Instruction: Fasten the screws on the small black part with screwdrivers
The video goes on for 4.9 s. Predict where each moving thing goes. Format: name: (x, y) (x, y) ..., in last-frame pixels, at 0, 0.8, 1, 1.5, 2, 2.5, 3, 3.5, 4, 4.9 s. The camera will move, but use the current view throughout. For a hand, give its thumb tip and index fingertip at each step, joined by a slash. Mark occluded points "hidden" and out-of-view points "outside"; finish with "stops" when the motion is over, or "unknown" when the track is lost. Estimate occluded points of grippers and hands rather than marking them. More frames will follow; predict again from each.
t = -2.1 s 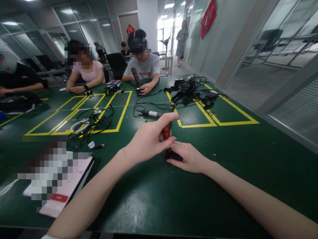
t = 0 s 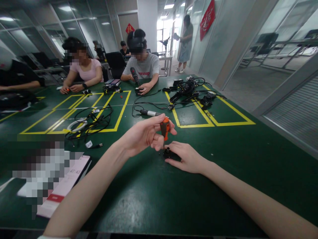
left hand: (170, 116)/(171, 128) (169, 115)/(174, 125) (171, 120)/(177, 118) (172, 119)/(173, 122) (169, 116)/(170, 125) (170, 117)/(171, 127) (169, 118)/(172, 128) (172, 119)/(174, 127) (173, 121)/(174, 127) (172, 119)/(166, 124)

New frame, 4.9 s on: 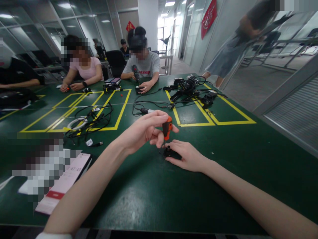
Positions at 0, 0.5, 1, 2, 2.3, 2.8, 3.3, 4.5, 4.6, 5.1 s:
left hand: (173, 117)/(166, 123) (171, 116)/(171, 125) (175, 121)/(174, 128) (174, 124)/(175, 117) (172, 116)/(172, 124) (173, 121)/(175, 127) (177, 127)/(176, 126) (174, 122)/(177, 119) (174, 120)/(174, 124) (172, 120)/(177, 118)

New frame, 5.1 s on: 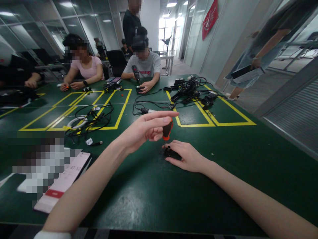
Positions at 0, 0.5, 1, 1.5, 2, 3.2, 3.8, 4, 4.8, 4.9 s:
left hand: (173, 120)/(177, 118) (172, 117)/(172, 115) (170, 113)/(170, 119) (176, 125)/(164, 130) (168, 132)/(171, 117) (173, 132)/(182, 109) (173, 134)/(181, 113) (168, 135)/(179, 114) (171, 139)/(182, 116) (170, 140)/(181, 115)

